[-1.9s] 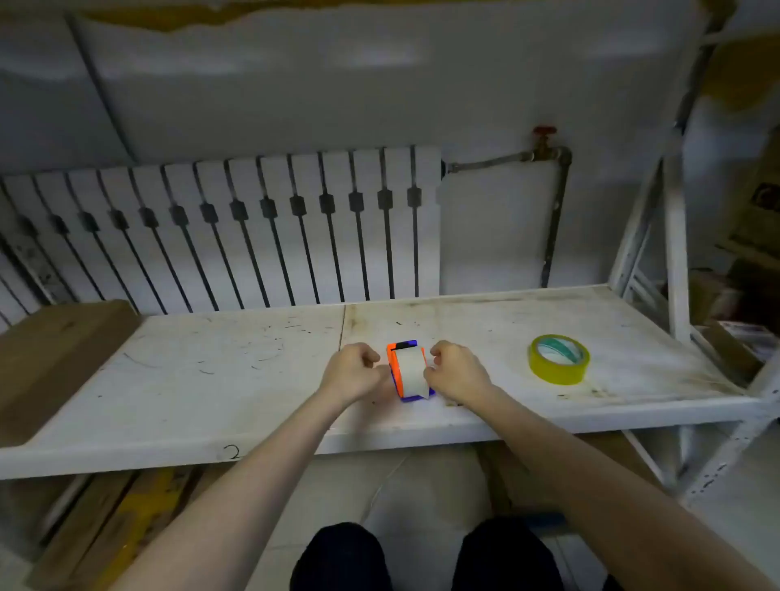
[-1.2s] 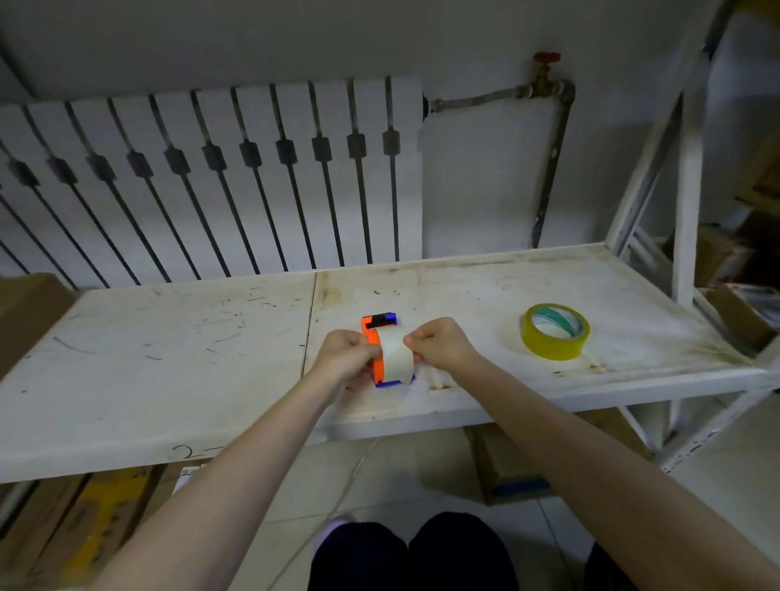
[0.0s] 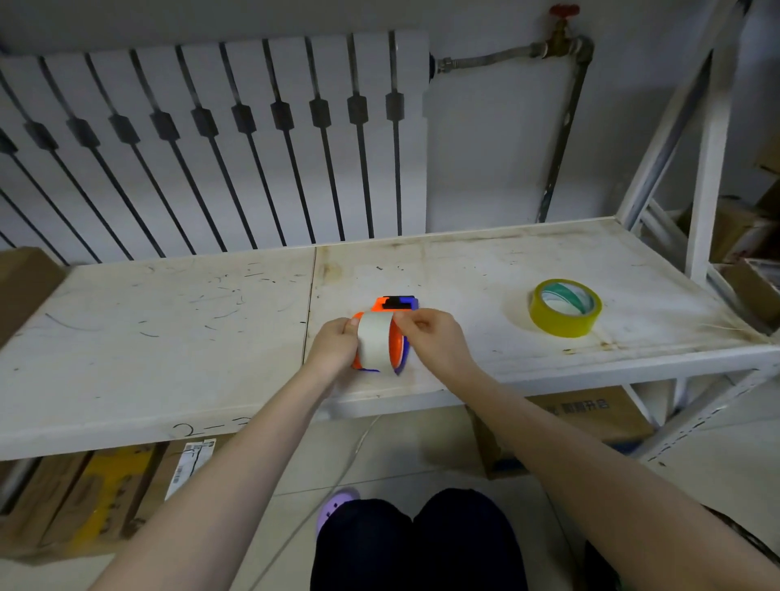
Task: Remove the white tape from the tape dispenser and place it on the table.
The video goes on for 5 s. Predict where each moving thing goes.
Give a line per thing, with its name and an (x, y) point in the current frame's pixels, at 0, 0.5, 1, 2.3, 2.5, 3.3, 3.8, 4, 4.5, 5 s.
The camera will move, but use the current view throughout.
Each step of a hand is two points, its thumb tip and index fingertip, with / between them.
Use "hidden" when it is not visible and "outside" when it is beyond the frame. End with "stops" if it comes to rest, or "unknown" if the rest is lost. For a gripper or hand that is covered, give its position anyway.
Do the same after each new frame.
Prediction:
orange and blue tape dispenser: (386, 333) (390, 331) (384, 334) (380, 337) (374, 342) (369, 335) (368, 325) (376, 338) (382, 358) (386, 345)
white tape roll: (378, 341) (390, 340) (391, 341) (398, 349) (397, 353) (386, 326) (388, 319) (368, 331) (357, 351) (365, 332)
left hand: (352, 317)/(366, 329) (368, 317)/(370, 331) (374, 321)/(391, 313) (378, 324)/(379, 340) (376, 318)/(386, 333) (354, 297)/(371, 310) (373, 289)/(380, 316) (353, 301)/(370, 307) (348, 313)/(355, 324) (390, 359)/(352, 295)
right hand: (398, 314)/(395, 324) (382, 345)/(403, 323) (386, 344)/(399, 322) (376, 344)/(397, 343) (381, 348)/(405, 350) (368, 361)/(390, 323) (360, 347)/(390, 320) (409, 323)/(406, 301) (393, 356)/(376, 322) (400, 349)/(389, 331)

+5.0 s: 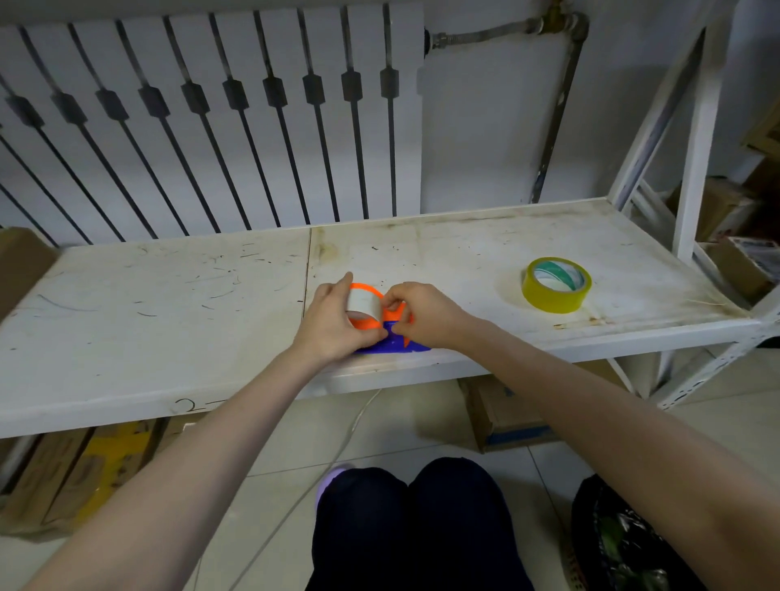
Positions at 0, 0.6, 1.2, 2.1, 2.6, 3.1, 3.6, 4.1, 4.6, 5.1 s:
orange and blue tape dispenser: (383, 322) (375, 322) (379, 322) (384, 334) (377, 327) (364, 335) (366, 323) (349, 309) (411, 294) (444, 296)
white tape roll: (362, 308) (362, 313) (367, 315) (363, 324) (364, 321) (358, 334) (382, 318) (441, 302) (527, 245) (628, 267)
left hand: (387, 334)/(349, 273) (376, 332)/(356, 277) (379, 331)/(353, 289) (376, 335)/(353, 276) (373, 336)/(354, 307) (367, 305)/(358, 313) (365, 303)/(366, 299) (339, 303)/(341, 301) (387, 291)/(392, 284) (416, 295)/(425, 291)
right hand: (396, 325)/(385, 308) (359, 347)/(377, 302) (378, 350)/(379, 306) (378, 339)/(379, 313) (376, 341)/(378, 313) (390, 322)/(372, 306) (376, 307)/(399, 328) (449, 296)/(446, 302) (538, 266)/(535, 261) (627, 293)/(627, 279)

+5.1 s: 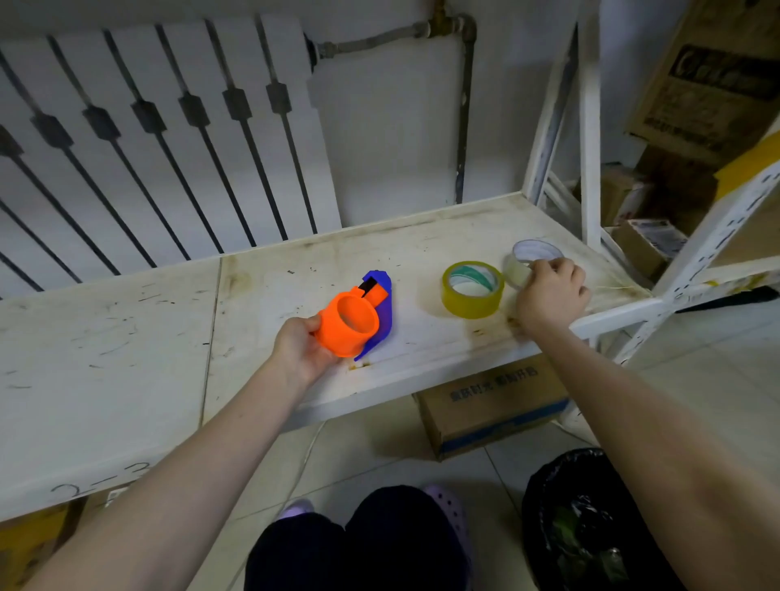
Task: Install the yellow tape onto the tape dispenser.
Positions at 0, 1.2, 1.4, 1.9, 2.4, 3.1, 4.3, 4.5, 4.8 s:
orange and blue tape dispenser: (357, 318) (261, 331) (262, 331) (255, 308) (259, 312) (283, 312) (272, 341) (273, 345) (279, 351)
yellow tape roll: (472, 289) (351, 319) (331, 331) (307, 318) (313, 321) (307, 335) (297, 344) stops
left hand: (325, 322)/(338, 314) (243, 331)/(242, 336) (243, 332)/(249, 338) (259, 322)/(260, 327) (269, 330)/(267, 330) (278, 331)/(283, 331) (266, 340)/(275, 347) (264, 338)/(278, 340) (271, 332)/(284, 323)
right hand: (538, 290)/(537, 275) (360, 329)/(355, 323) (342, 332)/(333, 334) (315, 329)/(305, 330) (321, 329)/(310, 335) (316, 330)/(304, 341) (314, 352)/(315, 372) (319, 342)/(305, 350) (319, 357)/(318, 352)

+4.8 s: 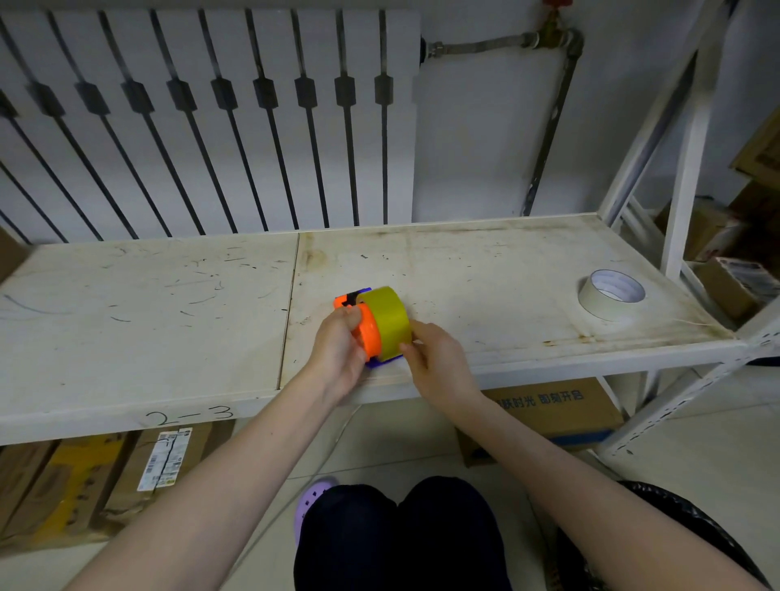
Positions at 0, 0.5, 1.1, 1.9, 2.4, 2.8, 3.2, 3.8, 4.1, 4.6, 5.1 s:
orange and blue tape dispenser: (364, 327) (389, 322) (403, 326) (393, 341) (388, 343) (377, 348) (381, 353) (379, 355) (381, 355) (373, 354) (370, 354)
yellow tape roll: (386, 323) (374, 331) (389, 341) (382, 338) (376, 339) (361, 344) (359, 351) (359, 359) (361, 358) (351, 357) (346, 355)
left hand: (361, 308)/(373, 301) (387, 325)/(385, 320) (396, 360)/(402, 340) (414, 353)/(395, 328) (407, 351)/(389, 335) (397, 332)/(373, 330) (388, 340)/(370, 339) (380, 320)/(364, 339) (383, 317)/(363, 336) (385, 320)/(360, 336) (369, 319)/(377, 303)
right hand: (402, 339)/(399, 335) (394, 347)/(395, 349) (416, 302)/(418, 326) (404, 294)/(409, 308) (401, 276)/(407, 289) (390, 261)/(394, 275) (421, 273)/(422, 297) (424, 280)/(427, 295) (426, 248)/(430, 263) (434, 309)/(439, 324) (423, 321)/(435, 331)

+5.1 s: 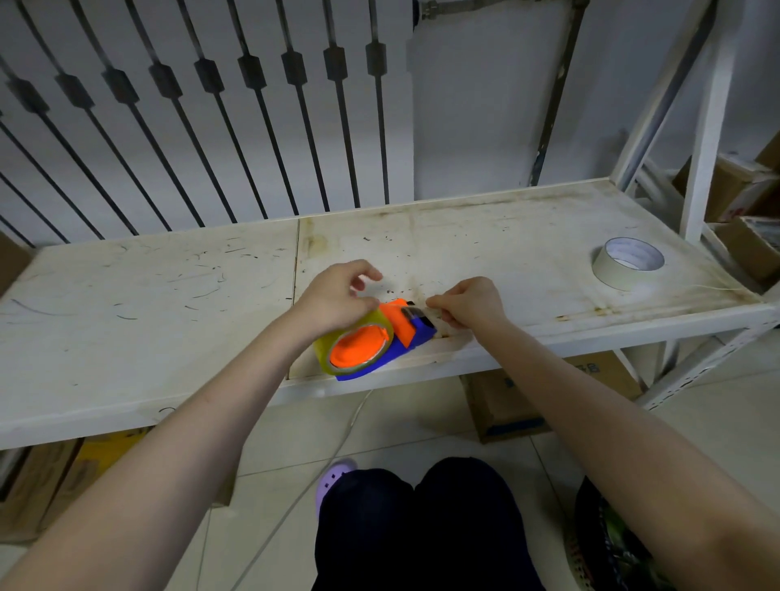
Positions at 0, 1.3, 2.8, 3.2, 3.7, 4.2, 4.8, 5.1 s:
orange and blue tape dispenser: (378, 339) (382, 341) (387, 344) (385, 345) (386, 346) (386, 337) (376, 331) (374, 321)
yellow tape roll: (353, 341) (356, 343) (360, 344) (355, 339) (356, 336) (346, 325) (328, 329) (323, 330)
left hand: (374, 303)/(381, 286) (389, 310)/(417, 335) (399, 309)/(418, 334) (415, 328)/(409, 331) (418, 339)/(410, 333) (439, 363)/(417, 329) (425, 338)/(405, 297) (425, 320)/(393, 290)
right hand: (430, 302)/(443, 312) (445, 307)/(452, 314) (453, 321)/(457, 322) (443, 308)/(454, 320) (447, 330)/(457, 328) (456, 339)/(468, 341) (451, 306)/(444, 307) (455, 286)/(448, 287)

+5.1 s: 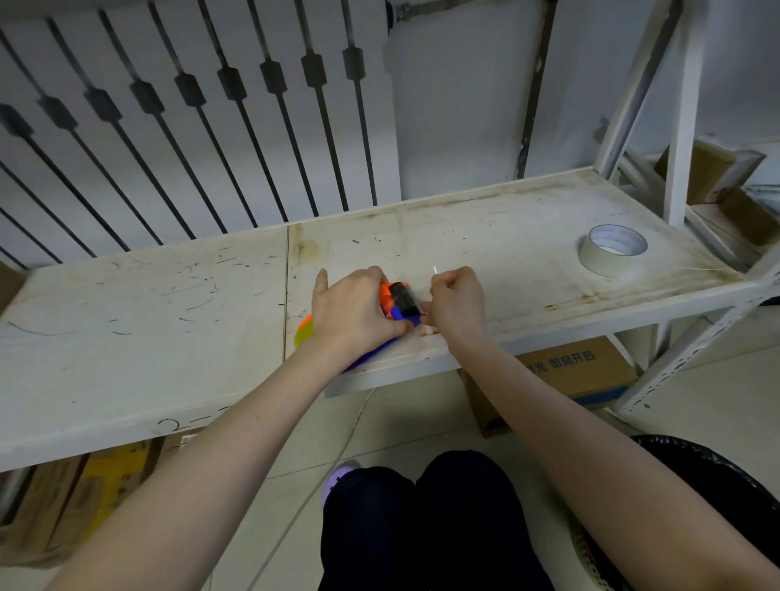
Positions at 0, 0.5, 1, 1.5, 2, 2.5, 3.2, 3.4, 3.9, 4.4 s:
orange and blue tape dispenser: (364, 322) (368, 312) (371, 309) (358, 296) (357, 297) (356, 298) (357, 299) (360, 298) stops
yellow tape roll: (314, 333) (314, 329) (314, 332) (322, 324) (331, 315) (340, 306) (342, 307) (345, 306) (337, 323) (340, 316)
left hand: (414, 317)/(382, 290) (415, 299)/(376, 280) (411, 303)/(375, 276) (386, 298)/(347, 271) (387, 300)/(347, 272) (386, 304)/(345, 272) (387, 308)/(349, 274) (389, 310)/(351, 275) (390, 286)/(351, 263) (379, 307)/(358, 244)
right hand: (442, 282)/(436, 284) (446, 274)/(439, 261) (445, 267)/(437, 265) (405, 237)/(408, 249) (401, 246)/(400, 259) (387, 263)/(391, 275) (382, 278)/(387, 294) (388, 295)/(385, 299) (400, 282)/(380, 287) (362, 297)/(376, 287)

